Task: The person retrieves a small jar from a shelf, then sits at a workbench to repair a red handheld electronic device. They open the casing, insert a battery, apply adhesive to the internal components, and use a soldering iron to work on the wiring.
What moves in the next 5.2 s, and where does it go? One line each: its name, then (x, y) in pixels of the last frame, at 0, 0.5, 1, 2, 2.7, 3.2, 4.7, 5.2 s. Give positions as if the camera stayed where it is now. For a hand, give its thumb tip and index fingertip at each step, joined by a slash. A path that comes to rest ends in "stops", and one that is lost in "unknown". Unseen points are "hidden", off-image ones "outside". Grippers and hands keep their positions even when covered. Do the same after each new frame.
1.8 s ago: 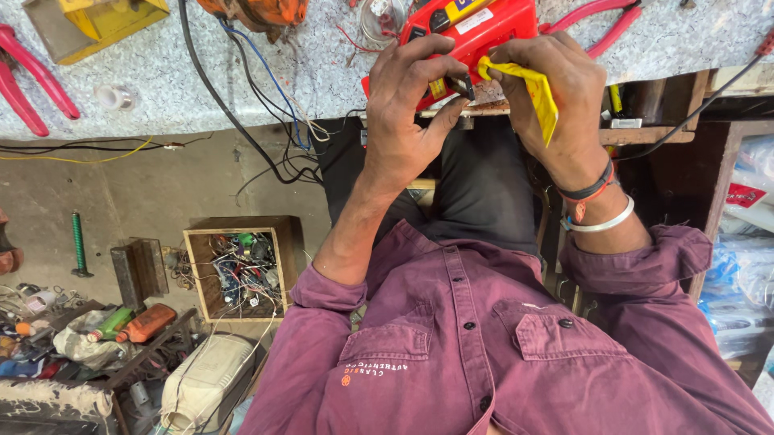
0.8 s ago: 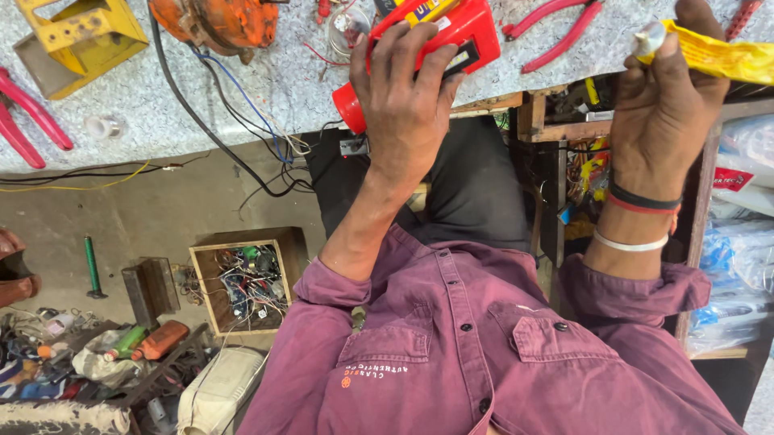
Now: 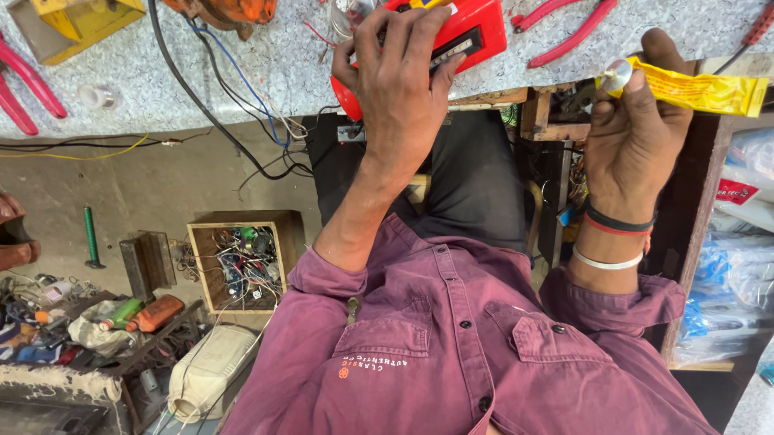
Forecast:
red torch casing half: (435, 42) (422, 62) stops
yellow glue tube: (689, 88) (672, 145) (706, 192) (724, 202) (691, 242) (695, 288) (716, 224) hidden
wooden drawer with plastic packets: (723, 242) (723, 242) (723, 242) (723, 242) (723, 242) (723, 242) (731, 249) (764, 231)
left hand: (460, 58)/(443, 7) (594, 84)/(621, 45) (681, 25)/(679, 11) (661, 168)/(680, 129) (663, 208)/(667, 191) (659, 276)/(713, 245) (685, 239)/(644, 185) (751, 219)/(726, 195)
right hand: (640, 75)/(654, 42) (670, 143)/(654, 124) (707, 167)/(705, 148) (705, 162)/(709, 160) (670, 209)/(680, 208) (674, 270)/(671, 262) (660, 270)/(717, 270) (759, 269)/outside

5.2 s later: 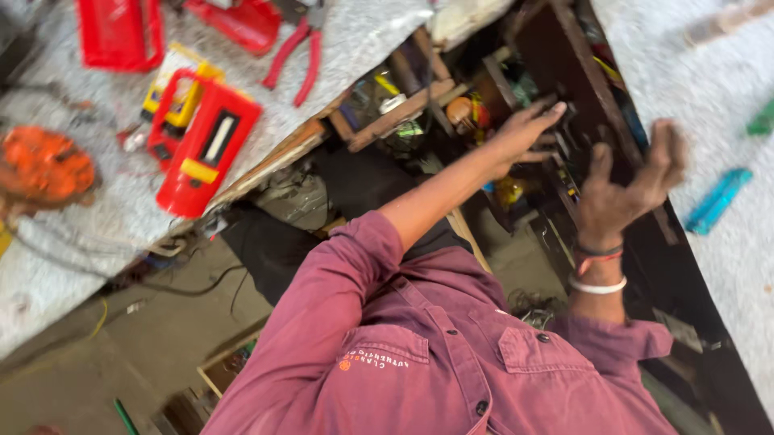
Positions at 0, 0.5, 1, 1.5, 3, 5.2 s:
red torch casing half: (208, 145) (208, 145) (201, 129) (206, 128) (205, 139) (214, 148)
yellow and black battery: (177, 87) (177, 87) (177, 87) (177, 87) (177, 87) (144, 95)
wooden drawer with plastic packets: (587, 103) (480, 163) stops
left hand: (573, 99)/(563, 90) (280, 207)/(253, 177) (212, 152)/(132, 137) (214, 152)/(125, 132) (198, 202)/(144, 181) (238, 194)/(227, 169)
right hand: (591, 137)/(654, 108) (351, 147)/(350, 129) (241, 104)/(221, 69) (247, 103)/(231, 67) (269, 100)/(240, 79) (173, 123)/(115, 84)

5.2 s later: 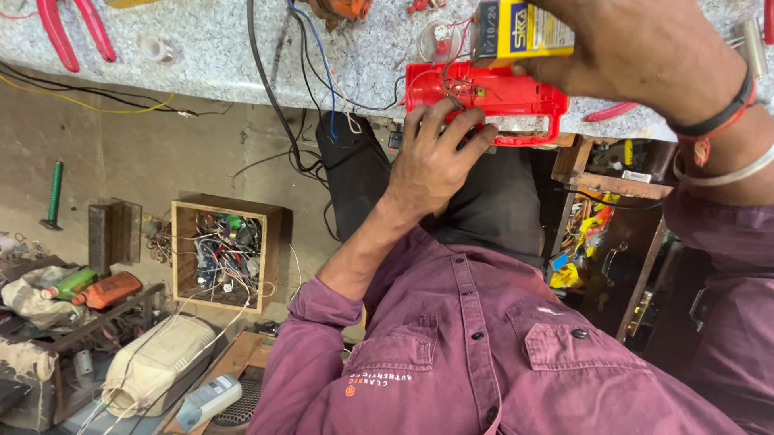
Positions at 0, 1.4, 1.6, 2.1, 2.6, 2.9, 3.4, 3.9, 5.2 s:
red torch casing half: (490, 99) (488, 110) (490, 108) (492, 107) (492, 110) (479, 108) (476, 110) stops
yellow and black battery: (532, 29) (533, 61) (545, 58) (561, 54) (541, 61) (528, 73) (506, 79) (508, 78) (503, 74)
left hand: (473, 153)/(488, 127) (447, 81)/(448, 61) (462, 74)/(460, 54) (468, 92)/(472, 71) (450, 89)/(443, 61) (433, 74)/(416, 68) (431, 78)/(418, 68) (435, 81)/(421, 75) (412, 84)/(396, 64)
right hand: (527, 72)/(530, 1) (538, 97)/(532, 32) (548, 98)/(543, 25) (565, 95)/(567, 24) (556, 96)/(553, 31) (545, 103)/(528, 43) (518, 111)/(501, 51) (520, 110)/(504, 53) (529, 110)/(524, 61)

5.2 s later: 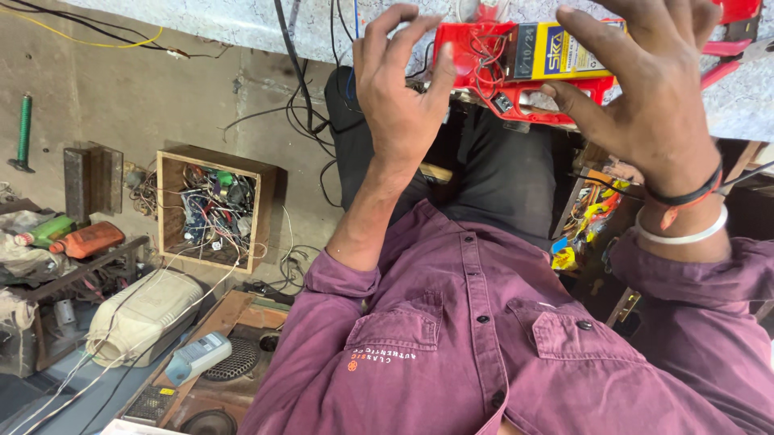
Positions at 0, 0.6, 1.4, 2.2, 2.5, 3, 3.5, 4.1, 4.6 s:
red torch casing half: (514, 82) (498, 67) (498, 79) (499, 74) (502, 71) (491, 71) (487, 69) (500, 70) (508, 83)
yellow and black battery: (562, 51) (541, 64) (554, 54) (550, 53) (550, 56) (539, 59) (538, 58) (547, 50) (549, 56)
left hand: (450, 50)/(435, 24) (469, 54)/(447, 51) (466, 66)/(457, 52) (449, 95)/(440, 60) (465, 44)/outside (409, 169)/outside (451, 78)/outside (479, 49)/outside (394, 45)/(421, 30)
right hand: (575, 92)/(583, 37) (492, 81)/(514, 55) (529, 61)/(528, 43) (533, 73)/(520, 50) (517, 69)/(514, 49) (510, 71)/(505, 55) (508, 63)/(501, 47) (511, 48)/(513, 29) (544, 82)/(546, 68)

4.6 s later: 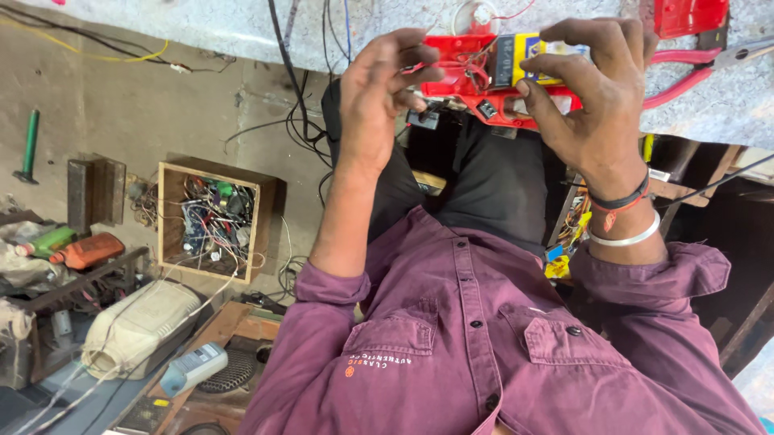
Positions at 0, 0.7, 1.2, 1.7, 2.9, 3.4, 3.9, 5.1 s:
left hand: (386, 52)/(413, 38) (394, 78)/(370, 53) (408, 98)/(395, 76) (446, 112)/(413, 83) (391, 105)/(382, 90) (393, 108)/(385, 90) (409, 96)/(397, 76) (520, 178)/(530, 169)
right hand: (535, 87)/(535, 73) outside (697, 29)/(719, 5) outside (720, 11)/outside unknown

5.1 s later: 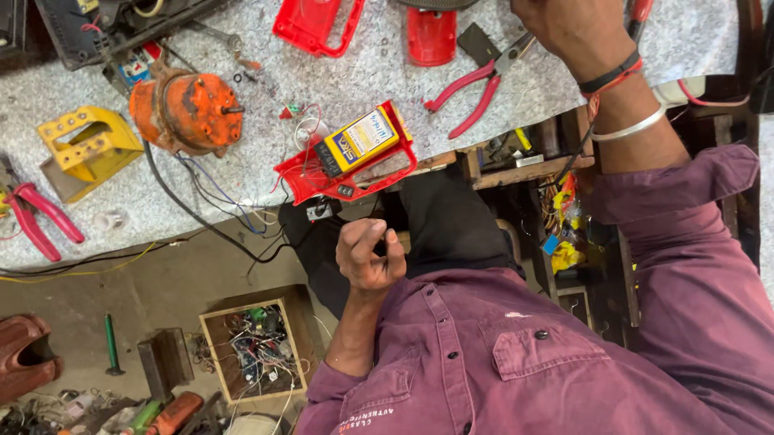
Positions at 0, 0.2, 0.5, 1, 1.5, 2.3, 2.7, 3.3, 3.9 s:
small round tin: hidden hidden (537, 19) (535, 8) (542, 3) hidden hidden hidden hidden
left hand: (393, 224)/(380, 219) (391, 221)/(378, 216) (401, 217)/(387, 212) (397, 217)/(385, 213) (383, 220)/(369, 217) (370, 216)/(335, 197) (373, 211)/(334, 194) stops

